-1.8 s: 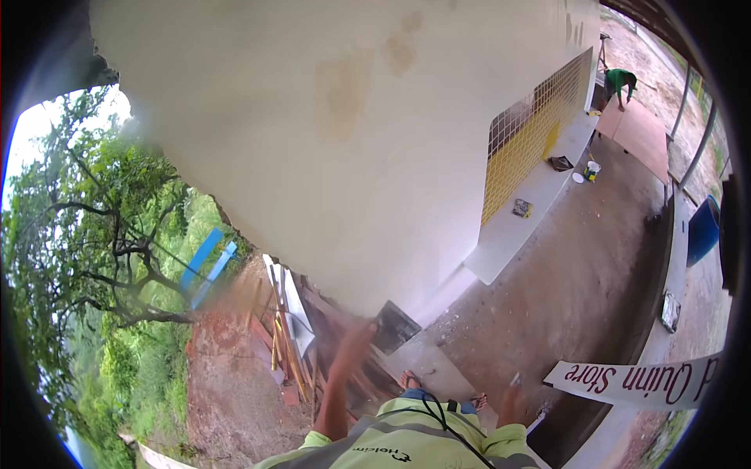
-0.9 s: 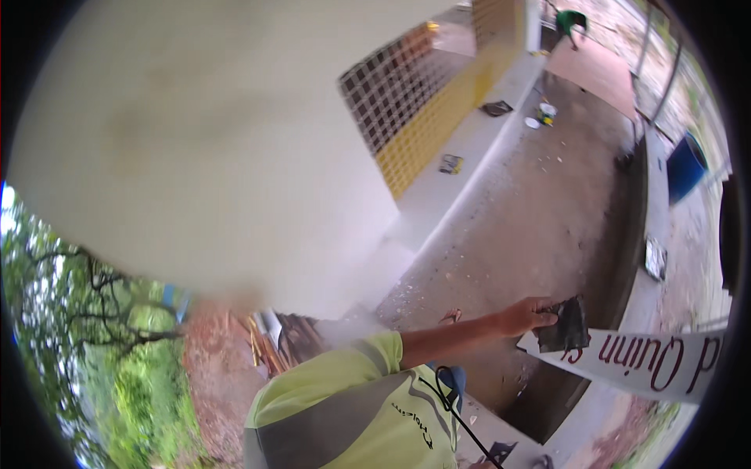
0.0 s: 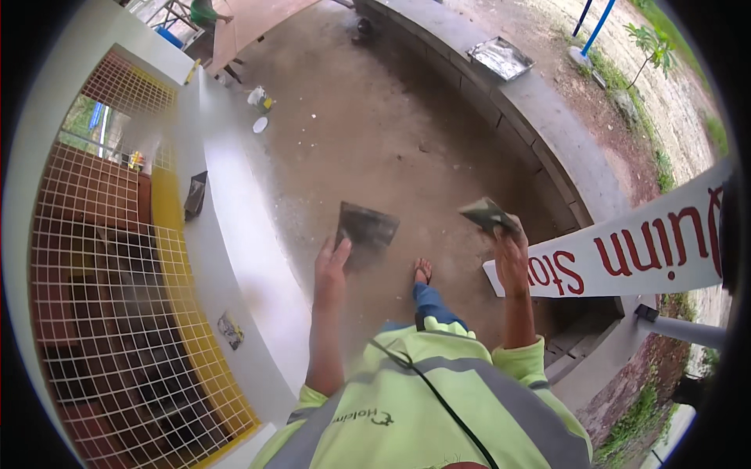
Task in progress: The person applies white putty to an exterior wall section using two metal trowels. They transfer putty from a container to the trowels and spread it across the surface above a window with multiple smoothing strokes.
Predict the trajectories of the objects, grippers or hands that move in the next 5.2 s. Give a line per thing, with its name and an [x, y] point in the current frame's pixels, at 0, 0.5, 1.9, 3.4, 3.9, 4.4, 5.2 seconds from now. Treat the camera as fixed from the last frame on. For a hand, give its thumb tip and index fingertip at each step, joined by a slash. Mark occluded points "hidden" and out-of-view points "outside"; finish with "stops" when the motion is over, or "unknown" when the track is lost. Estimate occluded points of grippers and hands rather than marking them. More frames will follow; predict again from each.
dark putty-stained metal trowel blade: [366, 236] [438, 55] [433, 33] [442, 30] [439, 33] [451, 30] outside
grey metal trowel blade: [487, 216] [466, 43] [511, 81] [509, 83] [508, 81] [512, 77] outside
left hand: [343, 238]/[348, 229] [427, 52]/[432, 48] [429, 25]/[424, 34] [436, 24]/[435, 29] [433, 26]/[432, 33] [444, 25]/[445, 30] outside
right hand: [502, 231]/[499, 216] [482, 51]/[468, 51] [511, 81]/[511, 82] [507, 83]/[506, 82] [506, 82]/[505, 81] [512, 76]/[512, 77] outside

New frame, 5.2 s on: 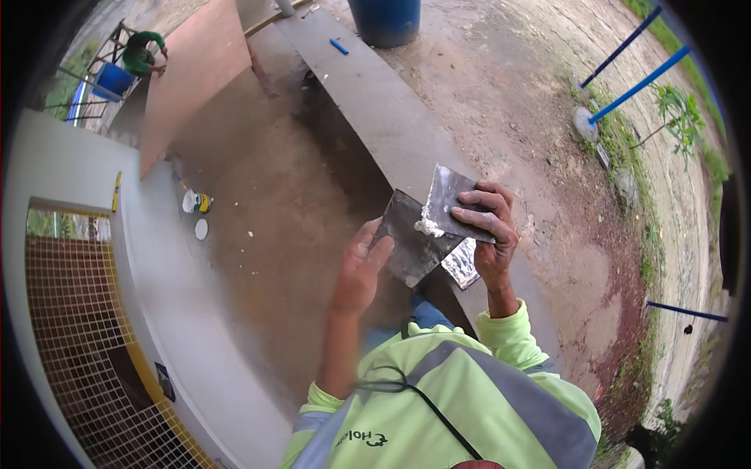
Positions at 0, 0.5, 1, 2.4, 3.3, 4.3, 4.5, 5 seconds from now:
dark putty-stained metal trowel blade: [412, 242] [258, 332] [236, 389] [212, 389] [240, 383] outside outside [208, 423]
grey metal trowel blade: [455, 204] [319, 293] [224, 339] [189, 376] [292, 266] [237, 457] outside [189, 424]
left hand: [388, 239]/[394, 216] [246, 345]/[244, 328] [231, 403]/[228, 388] [209, 402]/[208, 390] [242, 403]/[241, 392] outside outside [210, 433]/[212, 427]
right hand: [462, 225]/[455, 210] [326, 286]/[321, 274] [213, 329]/[214, 327] [193, 363]/[190, 369] [293, 262]/[288, 261] [228, 453]/[225, 453] [235, 466]/[234, 468] [186, 413]/[183, 422]

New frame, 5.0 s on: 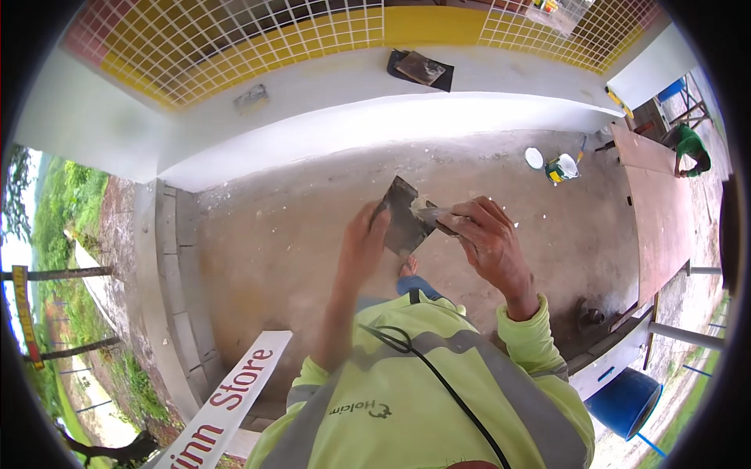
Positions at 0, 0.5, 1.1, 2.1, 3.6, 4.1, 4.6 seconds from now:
dark putty-stained metal trowel blade: [405, 217] [439, 121] [381, 57] [389, 51] hidden hidden hidden
grey metal trowel blade: [437, 218] [494, 119] outside hidden hidden hidden hidden
left hand: [385, 212]/[388, 206] [420, 111]/[423, 117] [372, 51]/[378, 53] [375, 48]/[381, 48] unknown
right hand: [461, 230]/[448, 215] [498, 117]/[491, 108] outside unknown

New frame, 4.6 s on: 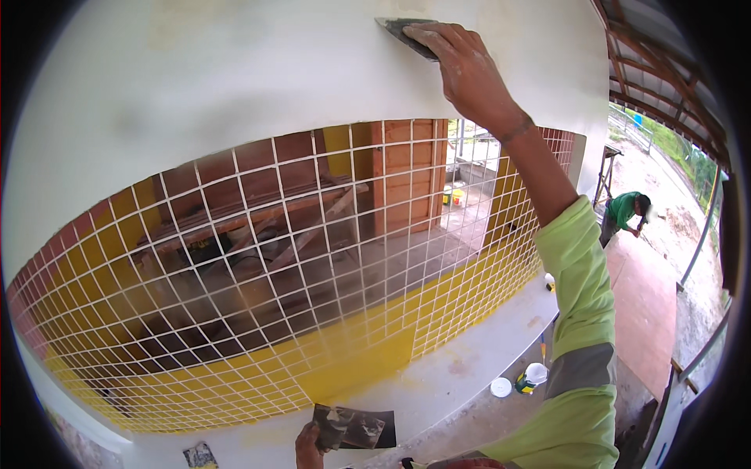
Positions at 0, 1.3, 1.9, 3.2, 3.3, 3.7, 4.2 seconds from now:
grey metal trowel blade: [411, 35] [413, 11] hidden [437, 45] outside [485, 21] [525, 49]
right hand: [444, 50]/[417, 26] [449, 25]/outside outside [471, 56]/[440, 30] [475, 27]/outside outside [533, 58]/[525, 41]

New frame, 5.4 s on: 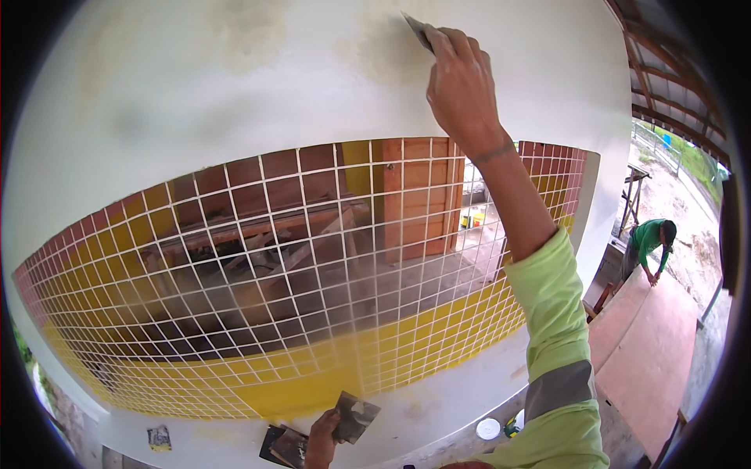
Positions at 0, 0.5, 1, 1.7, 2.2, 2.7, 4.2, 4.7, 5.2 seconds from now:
grey metal trowel blade: [420, 33] [402, 26] [396, 84] [409, 104] hidden hidden hidden [398, 59] [413, 85]
right hand: [437, 64]/[423, 35] [435, 57]/[405, 22] [427, 100]/[395, 66] [440, 122]/[410, 91] [428, 8]/outside [440, 5]/outside [462, 11]/outside [441, 65]/[404, 43] [444, 103]/[412, 73]

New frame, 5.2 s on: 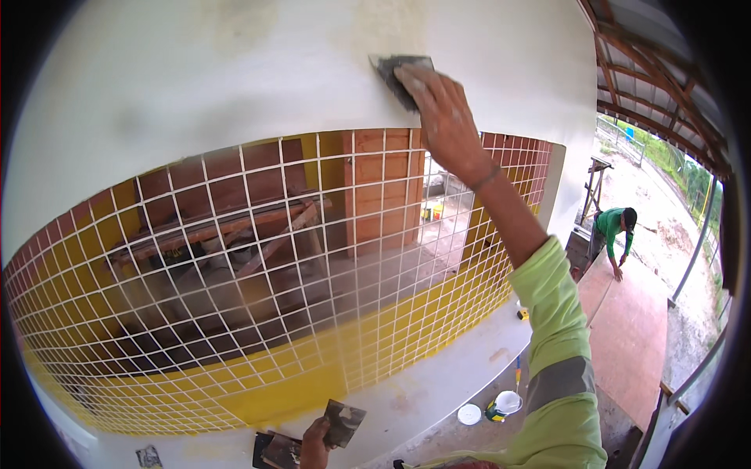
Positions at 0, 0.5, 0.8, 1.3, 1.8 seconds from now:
grey metal trowel blade: [401, 77] [393, 69] [387, 63] [406, 9] hidden
left hand: [321, 423]/[329, 418] [317, 426]/[327, 425] [325, 424]/[333, 419] [336, 436]/[332, 425] [326, 417]/[333, 413]
right hand: [430, 97]/[402, 66] outside [421, 78]/[393, 47] [435, 30]/[409, 0] [469, 12]/outside

